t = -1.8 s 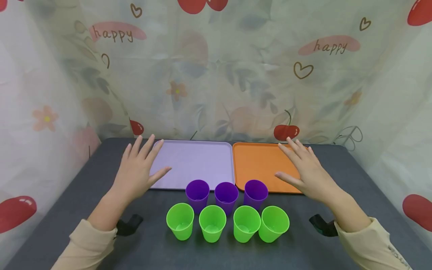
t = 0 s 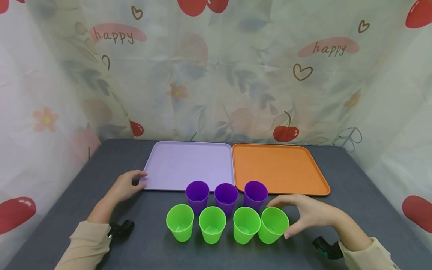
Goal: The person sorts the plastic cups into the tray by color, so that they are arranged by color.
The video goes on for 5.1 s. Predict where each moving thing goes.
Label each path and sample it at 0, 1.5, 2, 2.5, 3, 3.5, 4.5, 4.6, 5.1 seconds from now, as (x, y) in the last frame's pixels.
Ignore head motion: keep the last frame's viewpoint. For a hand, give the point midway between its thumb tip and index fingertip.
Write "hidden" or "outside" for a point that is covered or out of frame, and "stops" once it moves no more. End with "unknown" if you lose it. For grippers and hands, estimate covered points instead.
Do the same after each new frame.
green plastic cup: (273, 225) (271, 191) (246, 171) (223, 160) (203, 156) (184, 155) (162, 166) (161, 166) (159, 172)
right hand: (274, 218) (271, 186) (247, 168) (225, 157) (205, 154) (185, 152) (165, 160) (164, 160) (162, 166)

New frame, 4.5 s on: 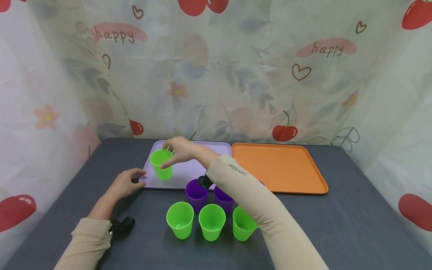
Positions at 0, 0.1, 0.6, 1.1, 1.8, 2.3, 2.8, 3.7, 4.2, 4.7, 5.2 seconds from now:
right hand: (165, 158) (164, 159) (162, 164) (161, 164) (174, 151) (209, 162) (230, 177) (246, 211) (246, 213) stops

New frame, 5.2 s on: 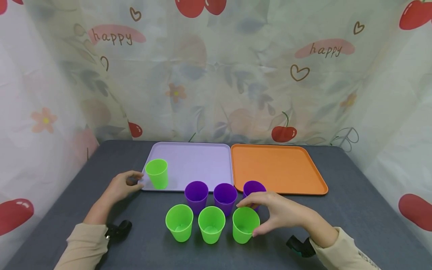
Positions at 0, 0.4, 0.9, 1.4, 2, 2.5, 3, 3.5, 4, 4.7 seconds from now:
green plastic cup: (245, 224) (248, 221) (252, 211) (253, 201) (254, 184) (246, 171) (239, 165) (228, 161) (215, 161) (203, 161)
right hand: (245, 217) (248, 213) (252, 204) (253, 194) (255, 177) (248, 163) (239, 158) (228, 154) (215, 155) (202, 153)

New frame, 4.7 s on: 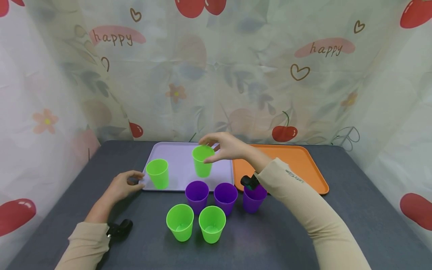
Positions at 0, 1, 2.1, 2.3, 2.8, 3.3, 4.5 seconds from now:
green plastic cup: (203, 160) (192, 164) (183, 172) stops
right hand: (203, 153) (191, 156) (181, 164) (180, 165) (179, 161) (188, 157) (215, 204)

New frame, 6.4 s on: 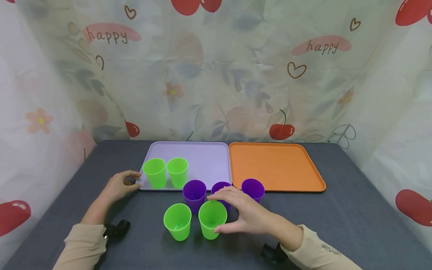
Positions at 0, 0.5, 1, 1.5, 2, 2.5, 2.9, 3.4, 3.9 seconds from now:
green plastic cup: (212, 219) (217, 213) (219, 205) (220, 190) (222, 174) (218, 163) (212, 160) (207, 160) (203, 163)
right hand: (212, 212) (217, 205) (220, 196) (221, 182) (223, 166) (218, 153) (211, 150) (205, 150) (201, 154)

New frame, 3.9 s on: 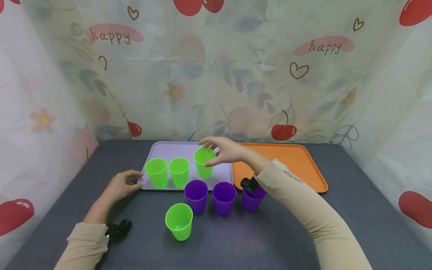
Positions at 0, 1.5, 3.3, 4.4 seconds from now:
right hand: (203, 154) (199, 163) (200, 199) (180, 216)

